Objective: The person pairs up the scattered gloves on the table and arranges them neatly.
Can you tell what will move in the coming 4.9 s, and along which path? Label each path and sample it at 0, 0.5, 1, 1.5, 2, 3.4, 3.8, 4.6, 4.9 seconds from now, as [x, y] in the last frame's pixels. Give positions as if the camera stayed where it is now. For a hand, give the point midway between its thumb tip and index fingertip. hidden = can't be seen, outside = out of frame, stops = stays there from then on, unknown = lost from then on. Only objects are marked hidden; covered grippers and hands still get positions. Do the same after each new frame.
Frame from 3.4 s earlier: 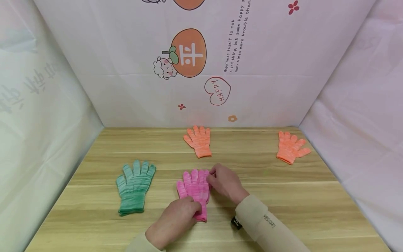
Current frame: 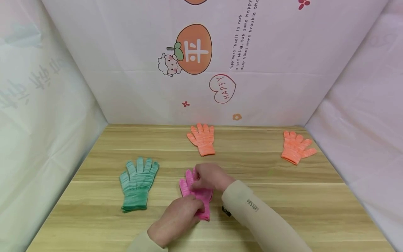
right hand: [198, 183] [196, 179] [195, 174] [194, 182] [193, 187] [195, 174] [211, 176] [217, 173] [216, 174]

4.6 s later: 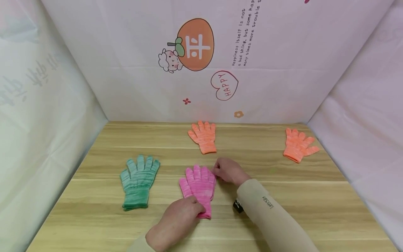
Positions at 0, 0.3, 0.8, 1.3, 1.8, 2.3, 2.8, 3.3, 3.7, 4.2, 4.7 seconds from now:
pair of pink knit gloves: [199, 189] [199, 189] [199, 189] [199, 188] [200, 187] [200, 188] [200, 188] [201, 189] [199, 188] [191, 184] [183, 180]
left hand: [206, 215] [206, 215] [207, 215] [212, 206] [213, 209] [212, 210] [213, 209] [214, 209] [213, 208] [203, 203] [193, 197]
right hand: [218, 172] [218, 173] [215, 191] [216, 191] [217, 184] [218, 182] [219, 182] [222, 177] [220, 179] [218, 182] [218, 183]

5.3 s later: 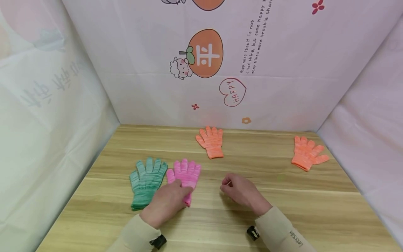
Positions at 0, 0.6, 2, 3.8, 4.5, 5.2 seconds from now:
orange knit glove: [306, 154] [306, 154] [306, 154] [305, 154] [308, 155] [298, 150]
right hand: [226, 187] [239, 178] [298, 163] [309, 168] [318, 160] [308, 152]

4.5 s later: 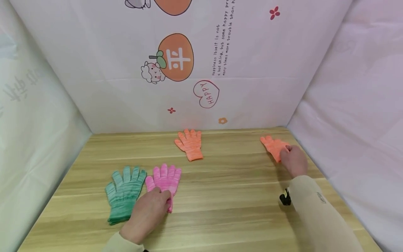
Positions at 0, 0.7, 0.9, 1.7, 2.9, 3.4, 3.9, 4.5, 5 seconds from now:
orange knit glove: [278, 149] [267, 144] [261, 143] [246, 147] [209, 166] [205, 175] [204, 186] [205, 190] [204, 190]
left hand: [173, 204] [174, 204] [173, 203] [194, 197] [211, 170] [209, 175] [204, 186] [197, 187] [197, 192]
right hand: [288, 153] [277, 146] [274, 146] [257, 149] [224, 178] [213, 191] [210, 203] [210, 211] [211, 213]

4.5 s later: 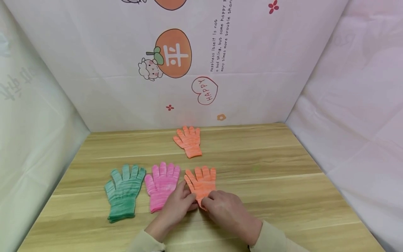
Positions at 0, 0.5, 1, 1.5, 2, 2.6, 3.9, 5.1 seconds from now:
orange knit glove: [204, 188] [203, 187] [203, 186] [203, 186] [202, 183] stops
left hand: [196, 185] [196, 189] [197, 191] [206, 204] [207, 204] [206, 195] [203, 207] [203, 206]
right hand: [209, 208] [210, 210] [210, 210] [210, 213] [209, 208] [206, 201] [210, 156] [207, 145]

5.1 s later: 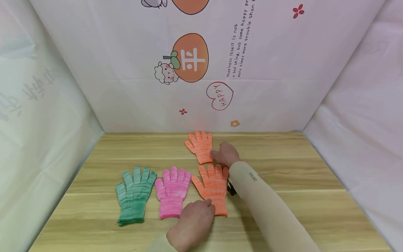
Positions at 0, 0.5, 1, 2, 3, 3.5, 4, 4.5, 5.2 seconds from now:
orange knit glove: [202, 148] [202, 148] [202, 147] [204, 147] [213, 151] [220, 156] [226, 165] [234, 176] [238, 182]
right hand: [219, 151] [214, 155] [214, 157] [217, 153] [223, 152] [230, 156] [237, 166] [245, 176] [249, 185]

